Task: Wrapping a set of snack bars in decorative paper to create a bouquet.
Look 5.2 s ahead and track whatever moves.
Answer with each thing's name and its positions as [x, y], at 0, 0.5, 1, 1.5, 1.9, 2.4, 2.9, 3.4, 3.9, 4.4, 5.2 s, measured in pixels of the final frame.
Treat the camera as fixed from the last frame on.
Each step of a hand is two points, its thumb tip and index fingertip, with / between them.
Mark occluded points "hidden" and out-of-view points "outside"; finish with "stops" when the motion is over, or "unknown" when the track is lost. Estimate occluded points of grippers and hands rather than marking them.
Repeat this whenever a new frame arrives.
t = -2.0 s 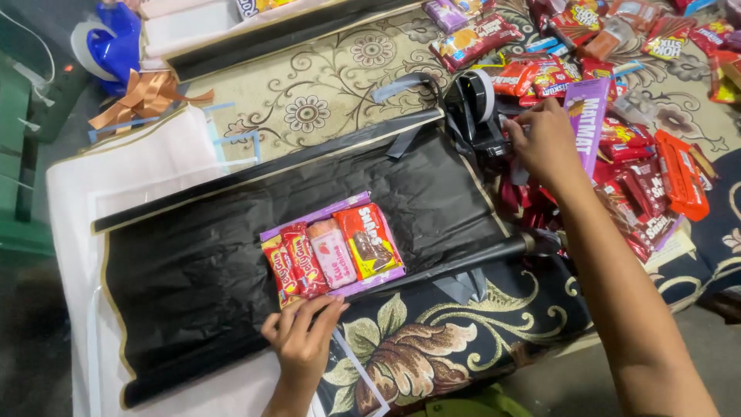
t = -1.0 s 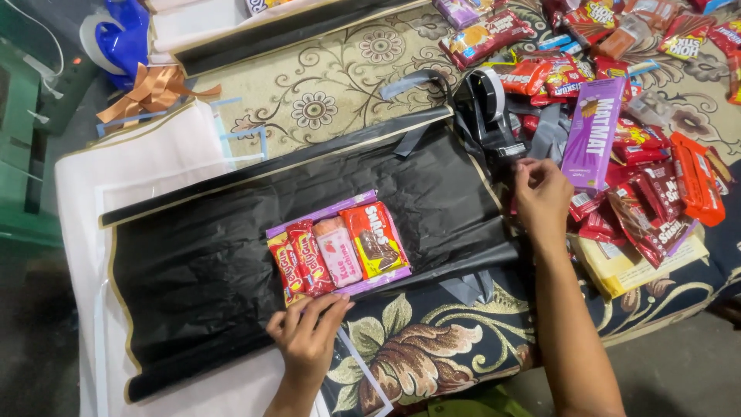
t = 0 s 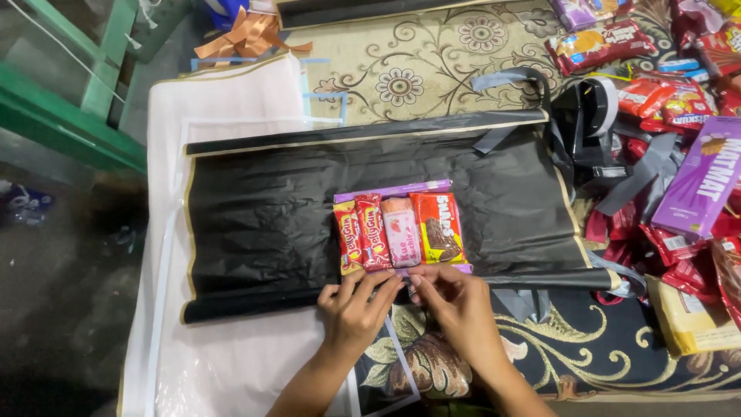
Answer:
left hand: [399, 278]/[396, 279] [402, 281]/[392, 268] [399, 279]/[401, 257] [381, 273]/[401, 257] [385, 273]/[402, 256] [378, 272]/[402, 257] [381, 273]/[404, 257] [410, 292]/[403, 269] [407, 322]/[406, 302] [407, 307]/[406, 294] [410, 308]/[405, 293]
right hand: [412, 281]/[406, 274] [411, 282]/[458, 222] [405, 285]/[439, 233] [409, 293]/[442, 272] [408, 297]/[450, 270] [409, 297]/[448, 276] [407, 289]/[440, 266] [420, 313]/[450, 251] [424, 196]/[423, 182] [385, 162]/[399, 147] [392, 192]/[394, 187]

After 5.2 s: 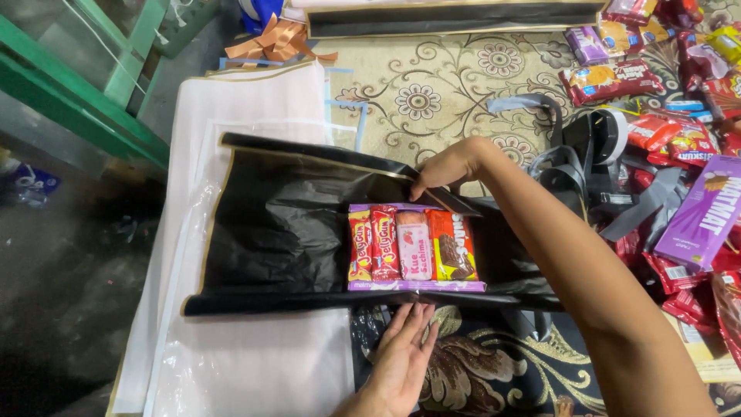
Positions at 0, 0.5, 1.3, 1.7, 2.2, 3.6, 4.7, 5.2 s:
black wrapping paper with gold trim: [396, 232] [383, 243] [419, 195] [425, 203] [419, 211] [395, 222] stops
purple box topped with snack packets: [413, 247] [401, 254] [397, 178] [402, 183] [396, 184] [381, 187] stops
left hand: [416, 312]/[410, 300] [401, 310]/[392, 281] [396, 136]/[366, 156] [433, 150]/[397, 131] [434, 168]/[418, 129] [342, 285]/[309, 215] [380, 237]/[326, 182] [351, 236]/[329, 186]
right hand: [407, 198]/[407, 195] [411, 197]/[407, 201] [434, 260]/[417, 256] [387, 267]/[385, 259] [359, 286]/[401, 316] [490, 264]/[499, 212] [366, 138]/[380, 158] [412, 232]/[402, 190]

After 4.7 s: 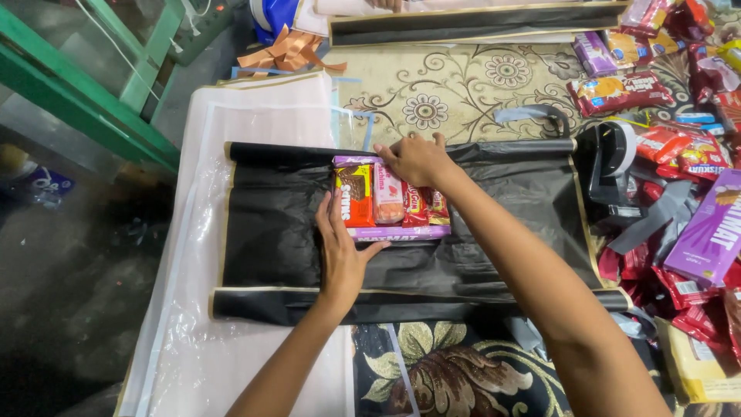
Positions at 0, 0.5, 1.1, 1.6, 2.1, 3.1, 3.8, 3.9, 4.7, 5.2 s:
black wrapping paper with gold trim: [405, 229] [406, 228] [412, 250] [409, 248] [407, 251] [408, 251] [410, 252] [410, 253] [408, 246] [407, 246]
purple box topped with snack packets: [391, 198] [392, 195] [391, 218] stops
left hand: [388, 246]/[337, 191] [359, 244]/[339, 194] [403, 340]/[375, 279] [404, 376]/[403, 344] [362, 354]/[367, 355] [357, 361]/[376, 350] [378, 347]/[380, 351] [378, 347]/[374, 350] [337, 349]/[366, 331] [373, 334]/[387, 329]
right hand: [376, 147]/[389, 167] [421, 241]/[412, 200] [447, 321]/[451, 269] [423, 363]/[417, 343] [433, 353]/[448, 357] [461, 358]/[443, 344] [439, 350]/[447, 350] [442, 347]/[455, 346] [467, 353]/[448, 327] [424, 336]/[425, 330]

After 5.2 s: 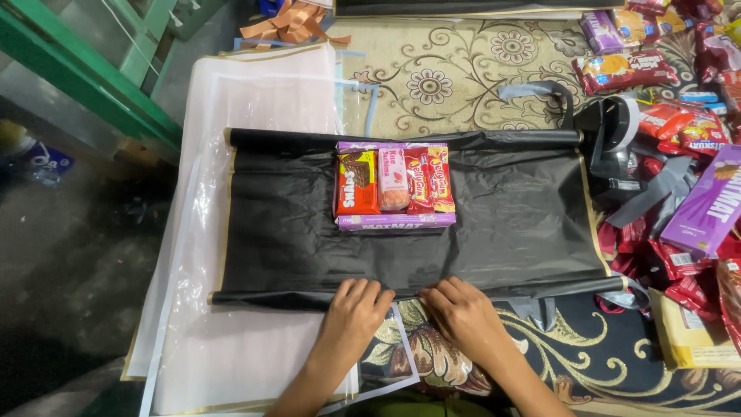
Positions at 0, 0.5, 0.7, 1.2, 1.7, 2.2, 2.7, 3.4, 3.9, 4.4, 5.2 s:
purple box topped with snack packets: [395, 185] [394, 195] [394, 196] [394, 196] [394, 196] [394, 196] [391, 201] [391, 213] [393, 211] [391, 210] [389, 204]
left hand: [373, 301]/[387, 295] [344, 298]/[331, 293] [315, 294]/[301, 290] [324, 307]/[357, 288] [389, 301]/[392, 286] [371, 295]/[366, 297] [338, 294]/[339, 293] [295, 292]/[326, 270] [373, 280]/[366, 271] [363, 271]/[356, 265] [352, 252]/[342, 254]
right hand: [423, 302]/[424, 297] [464, 295]/[474, 290] [490, 295]/[505, 290] [463, 309]/[449, 289] [410, 300]/[408, 284] [454, 302]/[445, 285] [455, 301]/[458, 291] [499, 299]/[480, 282] [445, 279]/[446, 267] [445, 284]/[461, 256] [400, 249]/[412, 248]

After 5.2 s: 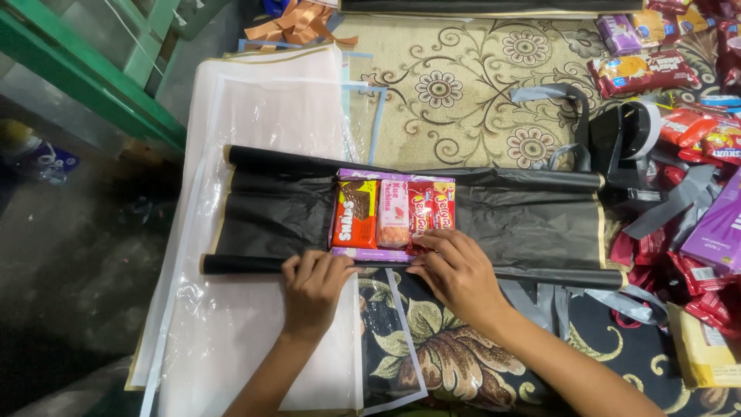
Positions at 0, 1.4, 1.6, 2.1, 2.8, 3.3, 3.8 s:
left hand: [355, 265]/[346, 267] [403, 253]/[402, 247] stops
right hand: [406, 264]/[418, 263] [428, 256]/[441, 254] [472, 212]/[474, 209] [479, 180]/[480, 168] [481, 173]/[483, 166] unknown

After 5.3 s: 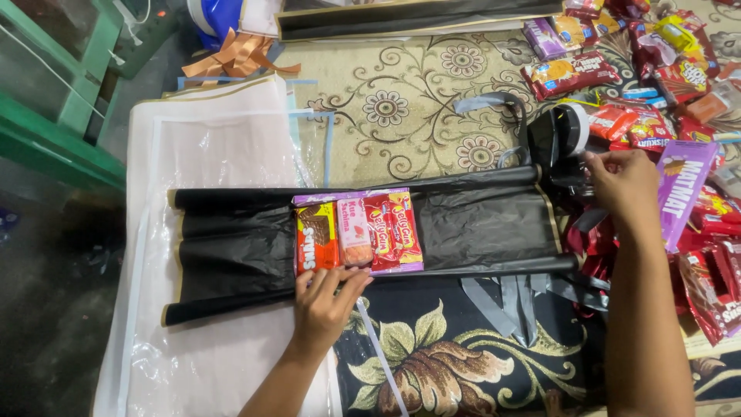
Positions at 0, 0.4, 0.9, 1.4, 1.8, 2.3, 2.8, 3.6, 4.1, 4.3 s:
strip of clear tape: [582, 155] [601, 205] [582, 217] [579, 217] [578, 227] [483, 274] [356, 275] stops
left hand: [367, 280]/[364, 271] [367, 282]/[362, 273] [367, 281]/[363, 272] [369, 278]/[364, 273] [362, 283]/[362, 270] [362, 277]/[356, 270] [359, 284]/[342, 268] [357, 281]/[356, 249] stops
right hand: [588, 153]/[587, 169] [611, 203]/[600, 213] [588, 218]/[585, 232] [589, 219]/[585, 234] [590, 229]/[586, 237] [498, 259]/[490, 264] [364, 279]/[358, 272] [364, 275]/[359, 270] [362, 292]/[386, 260] [361, 293]/[383, 266]

